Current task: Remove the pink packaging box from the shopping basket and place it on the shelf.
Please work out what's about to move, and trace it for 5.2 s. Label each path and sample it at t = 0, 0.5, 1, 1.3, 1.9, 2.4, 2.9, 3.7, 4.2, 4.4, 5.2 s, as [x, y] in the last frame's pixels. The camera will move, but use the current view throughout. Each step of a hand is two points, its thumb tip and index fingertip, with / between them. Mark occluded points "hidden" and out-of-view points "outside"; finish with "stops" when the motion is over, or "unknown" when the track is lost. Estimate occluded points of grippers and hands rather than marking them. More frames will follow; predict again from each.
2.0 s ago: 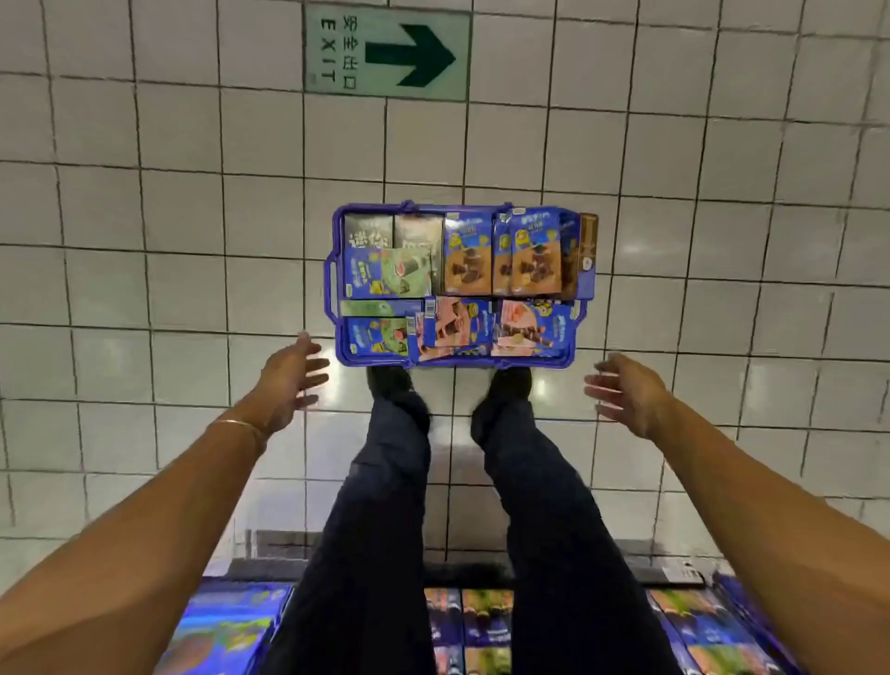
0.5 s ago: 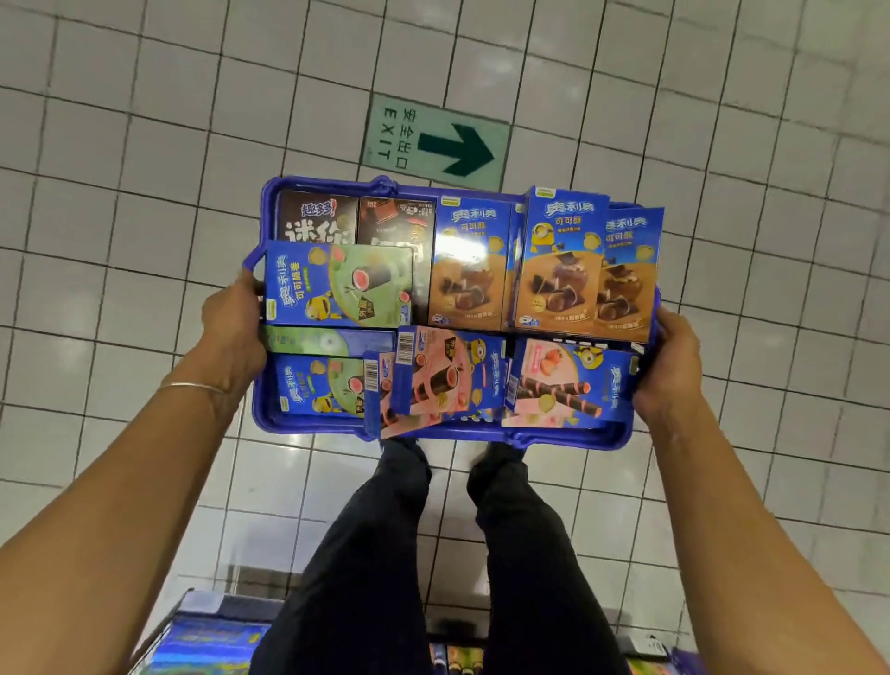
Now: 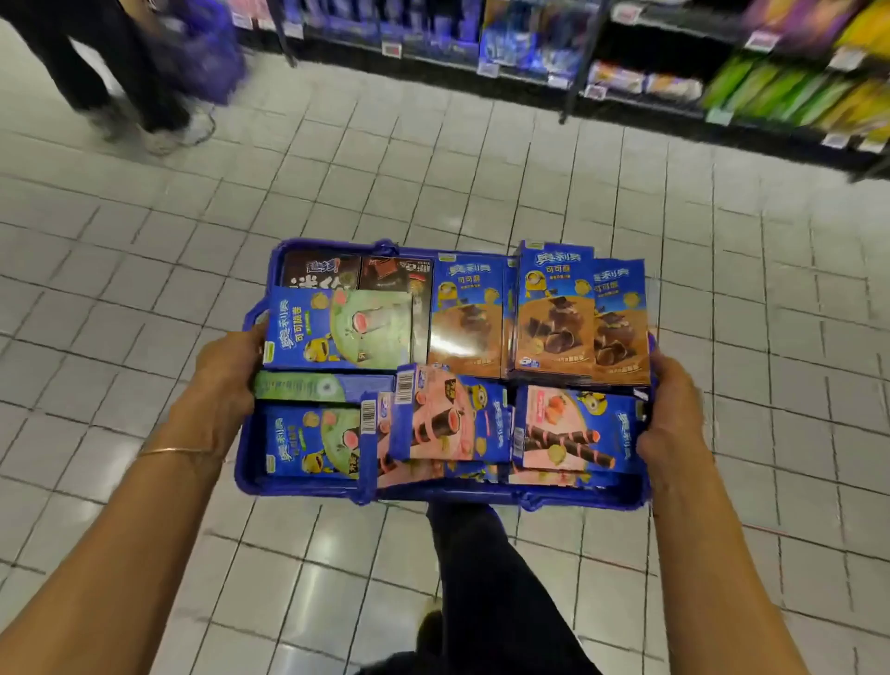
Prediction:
blue shopping basket of snack boxes: [448, 376] [403, 70] outside outside [402, 26] [402, 50] [401, 49] [401, 63] stops
pink and blue wafer roll box: [451, 415] [451, 415] [451, 415] [451, 415] [451, 415] [451, 415] [451, 415] [398, 56] [395, 29] [382, 31] [367, 38]
pink and blue wafer roll box: [405, 452] [405, 452] [405, 452] [405, 452] [405, 452] [405, 452] [405, 452] [405, 452] [405, 452] [405, 452] [384, 30]
left hand: [281, 318]/[286, 337] [252, 27]/[250, 70] outside outside [345, 24]/[343, 28] [354, 46]/[353, 51] [350, 32]/[342, 32] [398, 42]/[396, 34] [391, 35]/[389, 24] [383, 23]/[385, 25] [366, 3]/[378, 26]
right hand: [645, 356]/[623, 366] [572, 46]/[564, 79] outside outside [467, 43]/[465, 44] [463, 70]/[459, 68] [463, 66]/[456, 76] [468, 67]/[478, 83] [410, 29]/[408, 28] [398, 28]/[394, 23] [385, 39]/[383, 12]

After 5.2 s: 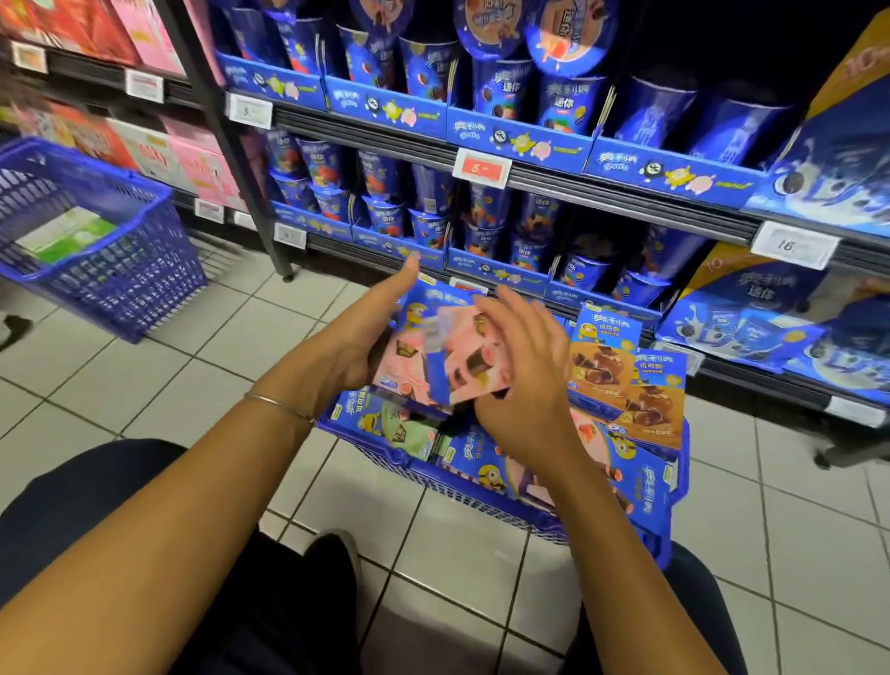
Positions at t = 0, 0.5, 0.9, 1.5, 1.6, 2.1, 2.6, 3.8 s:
pink strawberry wafer stick box: [612, 459] [612, 459] [612, 459] [579, 389] [554, 374] [506, 353] [487, 337] hidden
pink and blue Minion wafer box: [588, 499] [588, 499] [588, 499] [588, 499] [588, 499] [588, 499] [588, 499] [497, 374]
left hand: [425, 262]/[453, 320] [476, 346]/[480, 356] [486, 332]/[489, 362] [478, 300]/[497, 348] [479, 301]/[500, 359] [478, 287]/[511, 345] [482, 287]/[509, 307] [483, 300]/[511, 339]
right hand: [472, 383]/[478, 302] [506, 362]/[496, 343] [532, 385]/[546, 364] [531, 412]/[588, 341] [507, 422]/[538, 326] [521, 363]/[586, 315] [566, 356]/[540, 356] [496, 375]/[500, 311]

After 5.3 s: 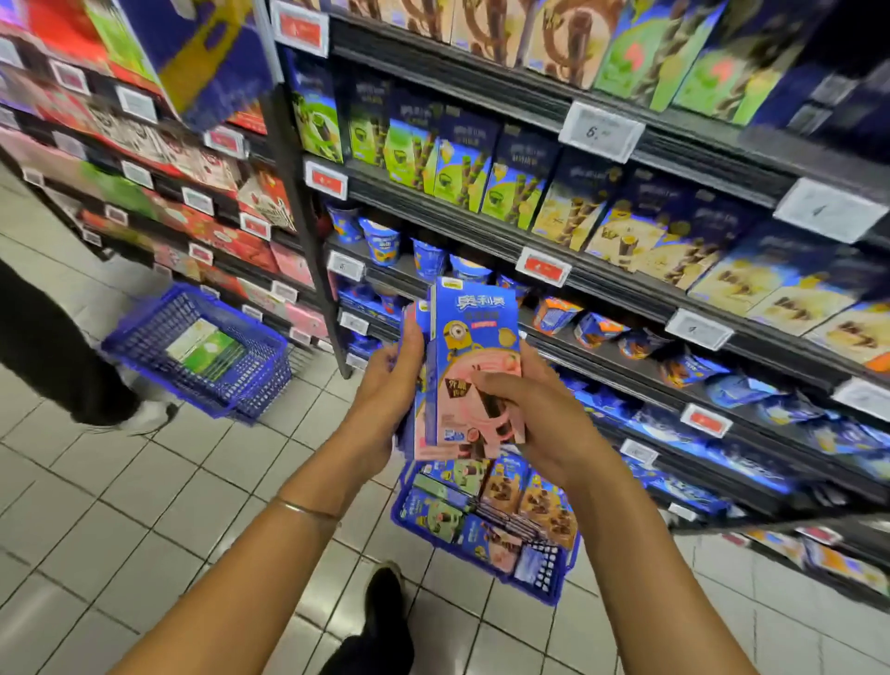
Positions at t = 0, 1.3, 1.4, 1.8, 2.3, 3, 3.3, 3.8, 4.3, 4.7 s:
pink strawberry wafer stick box: [417, 390] outside outside outside outside outside outside outside outside outside
pink and blue Minion wafer box: [476, 365] outside outside outside outside outside outside stops
left hand: [427, 311]/[446, 348] outside outside outside outside outside outside outside outside outside
right hand: [472, 384]/[470, 346] outside outside outside outside outside outside outside outside outside

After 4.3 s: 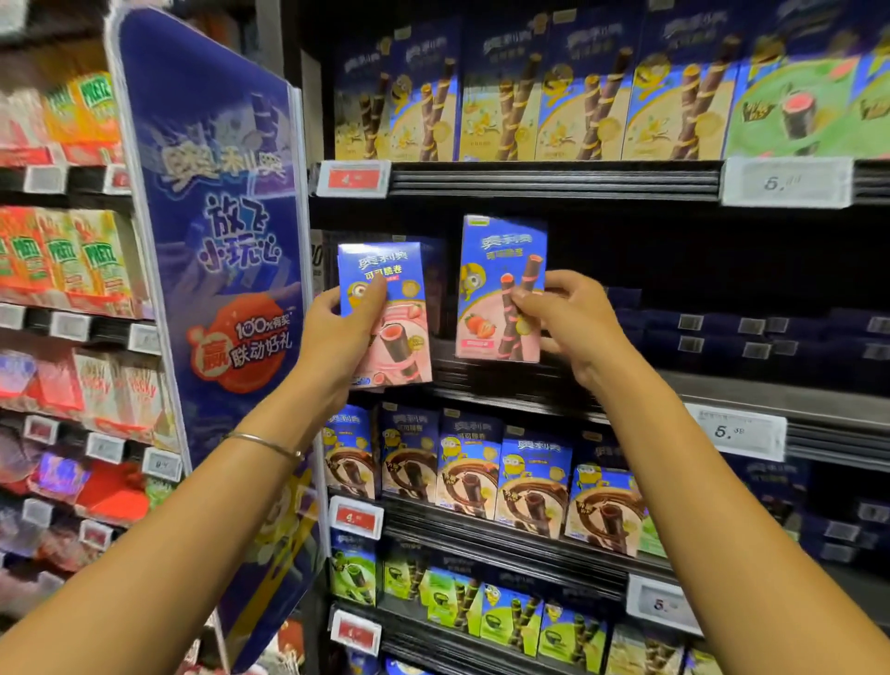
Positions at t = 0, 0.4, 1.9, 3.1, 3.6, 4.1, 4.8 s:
pink and blue wafer roll box: [385, 313] [380, 302] hidden [403, 317] [408, 310] [424, 304] [572, 281]
pink and blue wafer roll box: hidden hidden [408, 299] [546, 298] [531, 293] stops
pink strawberry wafer stick box: [501, 290] [486, 295] [473, 285] stops
left hand: [381, 276]/[387, 294] [374, 268]/[375, 282] [395, 260]/[388, 277] [384, 284]/[388, 294] [388, 277]/[392, 288] [404, 271]/[406, 279] [516, 245]/[500, 259]
right hand: [511, 296]/[518, 291] [503, 305]/[509, 312] [444, 266]/[448, 280] [569, 307]/[577, 304] [554, 303]/[562, 306] [553, 295]/[559, 297] [586, 293]/[604, 272]

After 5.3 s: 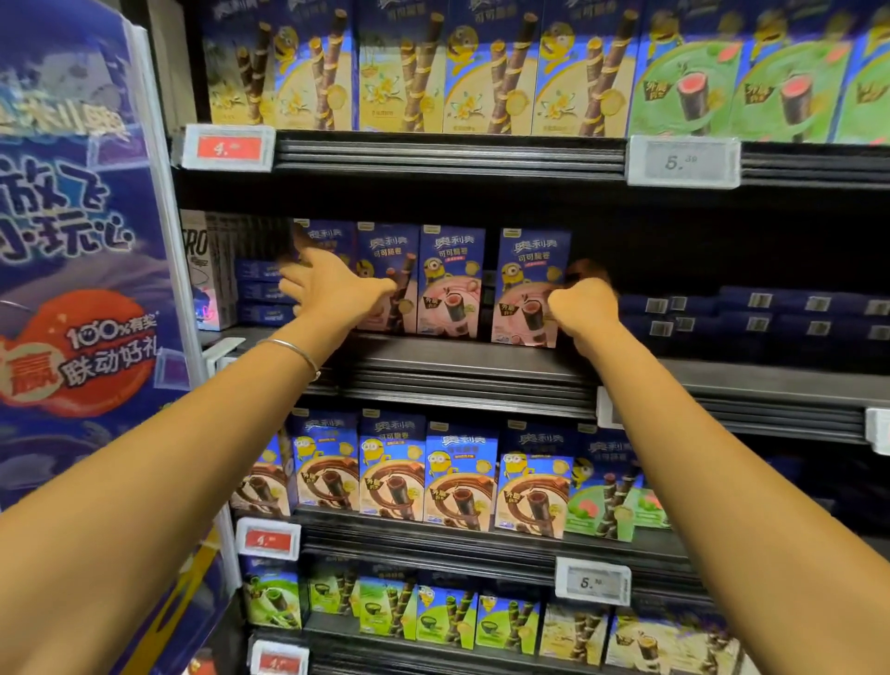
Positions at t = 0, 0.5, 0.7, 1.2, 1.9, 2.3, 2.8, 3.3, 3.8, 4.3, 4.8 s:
pink and blue wafer roll box: [530, 287] [513, 284] [514, 283] [515, 283] [514, 282] [514, 281] [513, 282] [548, 296] hidden hidden hidden
pink and blue Minion wafer box: [323, 267] [322, 270] [322, 269] [321, 270] [325, 270] [326, 270] [322, 271] [364, 288] hidden hidden hidden
left hand: [392, 281]/[297, 251] [375, 293]/[303, 271] [382, 295]/[334, 287] [370, 294]/[335, 292] [362, 290]/[272, 257] [372, 286]/[277, 256] [356, 264]/[285, 259] [445, 293]/[426, 288] outside outside outside
right hand: [557, 295]/[562, 294] [511, 292]/[526, 287] [484, 280]/[551, 259] [478, 281]/[555, 265] [474, 283]/[554, 268] [474, 285]/[549, 273] [514, 287]/[533, 287] [605, 303]/[608, 297] outside outside outside

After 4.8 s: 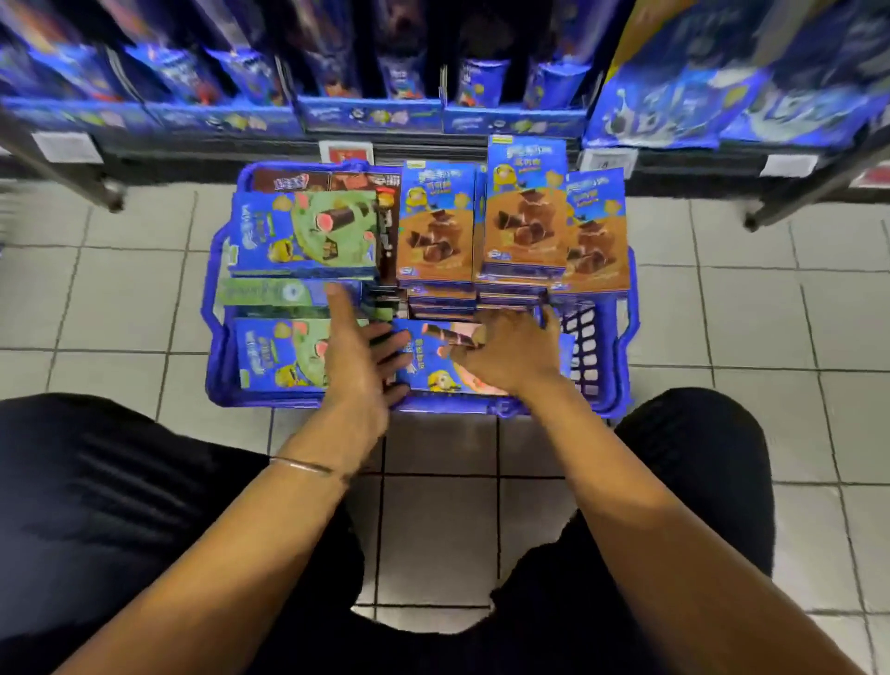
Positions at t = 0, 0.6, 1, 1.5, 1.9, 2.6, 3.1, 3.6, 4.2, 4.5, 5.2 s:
pink strawberry wafer stick box: [452, 358] [453, 364] [458, 320] [404, 261] [418, 268] [432, 256] [414, 242] [414, 314] [444, 317] [450, 314] [397, 289]
pair of pink strawberry wafer boxes: hidden hidden [552, 390] [552, 390] [552, 390] [550, 366] [574, 376] [519, 280] [447, 237] [457, 216] [412, 102]
left hand: [333, 290]/[396, 326] [345, 300]/[389, 331] [330, 292]/[355, 316] [405, 223]/[407, 216] [416, 233]/[439, 262] [434, 223]/[434, 226] [418, 209]/[402, 199] [422, 190]/[431, 220] [411, 225]/[455, 254] [371, 156]/[457, 209] [353, 60]/[399, 134]
right hand: [444, 342]/[474, 327] [444, 361]/[459, 325] [468, 320]/[477, 301] [440, 236]/[422, 252] [513, 336]/[524, 320] [527, 349]/[566, 305] [560, 338]/[587, 236] [529, 192]/[545, 92] [494, 124]/[500, 142] [488, 154]/[452, 198] [514, 83]/[454, 129]

